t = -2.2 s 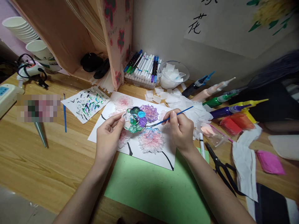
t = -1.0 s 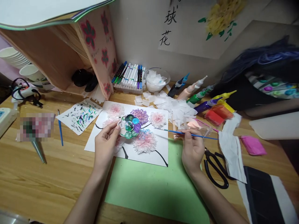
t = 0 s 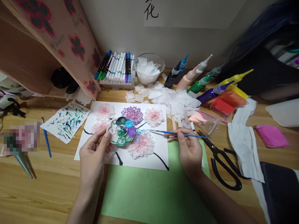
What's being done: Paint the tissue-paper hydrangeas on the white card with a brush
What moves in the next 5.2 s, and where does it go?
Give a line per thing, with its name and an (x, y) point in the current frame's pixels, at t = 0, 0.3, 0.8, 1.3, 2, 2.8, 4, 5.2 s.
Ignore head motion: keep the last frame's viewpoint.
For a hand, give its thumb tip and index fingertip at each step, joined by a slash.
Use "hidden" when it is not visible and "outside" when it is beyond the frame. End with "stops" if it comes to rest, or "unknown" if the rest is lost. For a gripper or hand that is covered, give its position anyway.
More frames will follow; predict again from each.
flower-shaped paint palette: (122, 131) (124, 133) (149, 151) (112, 133) (125, 133) (122, 131) stops
thin blue paintbrush: (180, 134) (179, 134) (199, 139) (190, 142) (164, 141) (180, 131) (175, 130) (172, 131)
left hand: (111, 132)/(108, 126) (113, 133)/(111, 127) (136, 146)/(138, 137) (100, 135)/(103, 130) (115, 136)/(116, 127) (111, 136)/(109, 129) (110, 135)/(107, 129) (108, 136)/(105, 129)
right hand: (178, 132)/(174, 132) (178, 132)/(174, 132) (199, 136)/(195, 134) (190, 141)/(184, 137) (160, 141)/(153, 138) (182, 127)/(177, 130) (172, 129)/(166, 130) (170, 129)/(165, 129)

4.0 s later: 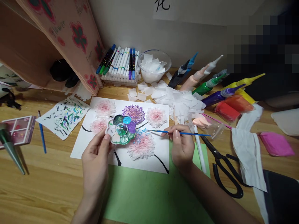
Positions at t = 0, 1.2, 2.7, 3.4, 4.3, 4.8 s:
thin blue paintbrush: (179, 133) (176, 133) (176, 133) (175, 132) (176, 139) (178, 141)
right hand: (176, 131)/(169, 131) (174, 131)/(168, 131) (175, 131)/(170, 132) (174, 130)/(169, 132) (171, 138)/(162, 140) (175, 142)/(167, 138)

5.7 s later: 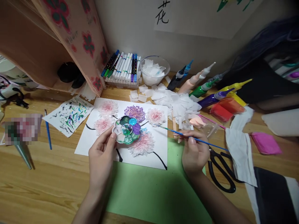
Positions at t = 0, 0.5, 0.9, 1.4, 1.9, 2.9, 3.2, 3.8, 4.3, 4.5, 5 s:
flower-shaped paint palette: (127, 130) (127, 129) (126, 130) (127, 130) (127, 130) (127, 129) (127, 129) (136, 134) (129, 131) stops
thin blue paintbrush: (192, 138) (181, 135) (180, 135) (186, 137) (183, 137) (182, 134) (182, 134) (178, 145) (187, 137) (184, 136) (184, 137)
left hand: (116, 133)/(113, 127) (116, 132)/(114, 125) (116, 132)/(113, 126) (116, 133)/(113, 125) (117, 131)/(115, 126) (116, 132)/(113, 126) (116, 132)/(113, 126) (125, 136)/(123, 129) (118, 134)/(115, 127) stops
right hand: (189, 136)/(184, 135) (178, 134)/(173, 134) (178, 134)/(173, 134) (184, 134)/(180, 136) (182, 135)/(177, 136) (179, 133)/(175, 133) (181, 132)/(177, 132) (177, 147)/(168, 140) (189, 135)/(180, 135) (186, 136)/(176, 135) (185, 135)/(176, 134)

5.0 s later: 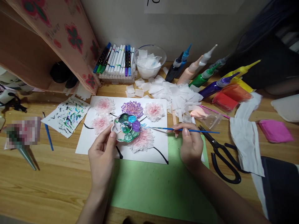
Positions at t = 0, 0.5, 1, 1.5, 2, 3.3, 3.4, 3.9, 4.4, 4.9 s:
flower-shaped paint palette: (127, 128) (129, 129) (133, 131) (123, 127) (123, 127) (133, 133) (133, 133) (125, 128) stops
thin blue paintbrush: (184, 130) (196, 135) (178, 142) (183, 129) (187, 131) (178, 142) (179, 143) (188, 134) (183, 131) (182, 130)
left hand: (114, 131)/(111, 125) (117, 133)/(115, 125) (122, 134)/(119, 126) (110, 131)/(108, 123) (111, 131)/(108, 123) (124, 135)/(123, 126) (123, 134)/(122, 126) (112, 132)/(111, 124) stops
right hand: (184, 128)/(175, 128) (193, 135)/(183, 132) (178, 144)/(168, 139) (186, 126)/(179, 129) (188, 130)/(179, 132) (176, 144)/(167, 139) (178, 145)/(169, 139) (190, 132)/(179, 132) (185, 130)/(175, 130) (184, 129)/(174, 129)

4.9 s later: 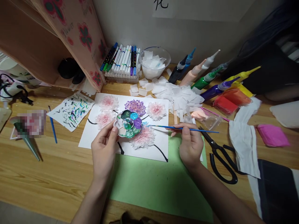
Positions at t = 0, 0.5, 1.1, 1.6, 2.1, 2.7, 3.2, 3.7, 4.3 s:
flower-shaped paint palette: (128, 124) (128, 124) (128, 124) (130, 126) (137, 129) (137, 129) (138, 129) (136, 128) (131, 126)
thin blue paintbrush: (183, 129) (183, 128) (184, 129) (189, 130) (178, 141) (177, 141) (180, 142) (187, 143) (188, 132)
left hand: (117, 127)/(115, 120) (117, 127)/(114, 120) (116, 127)/(114, 120) (120, 128)/(117, 121) (127, 130)/(127, 123) (127, 130)/(128, 123) (128, 130)/(128, 123) (126, 130)/(125, 123) (120, 128)/(117, 121)
right hand: (185, 128)/(176, 127) (186, 127)/(177, 126) (188, 127)/(178, 127) (190, 130)/(181, 128) (175, 143)/(168, 135) (175, 143)/(166, 136) (177, 143)/(167, 137) (187, 143)/(177, 139) (185, 131)/(179, 133)

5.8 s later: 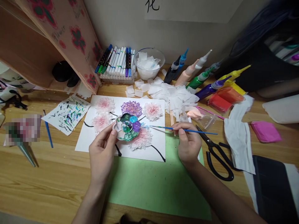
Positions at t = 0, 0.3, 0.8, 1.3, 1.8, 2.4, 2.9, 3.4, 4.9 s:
flower-shaped paint palette: (127, 127) (127, 127) (130, 130) (115, 125) (103, 131) (79, 137) (93, 144) (95, 149) (96, 149)
thin blue paintbrush: (182, 130) (180, 130) (175, 145) (181, 140) (191, 134) (166, 149) (160, 137) (157, 149) (142, 171)
left hand: (116, 130)/(113, 123) (116, 130)/(113, 123) (118, 132)/(118, 124) (102, 130)/(102, 122) (87, 137)/(91, 127) (70, 138)/(68, 134) (78, 141)/(86, 134) (81, 143)/(88, 135) (82, 148)/(90, 138)
right hand: (179, 128)/(173, 130) (178, 128)/(172, 131) (178, 148)/(166, 142) (178, 140)/(168, 135) (183, 129)/(178, 124) (161, 146)/(154, 141) (158, 134)/(152, 136) (150, 147)/(145, 145) (140, 172)/(132, 167)

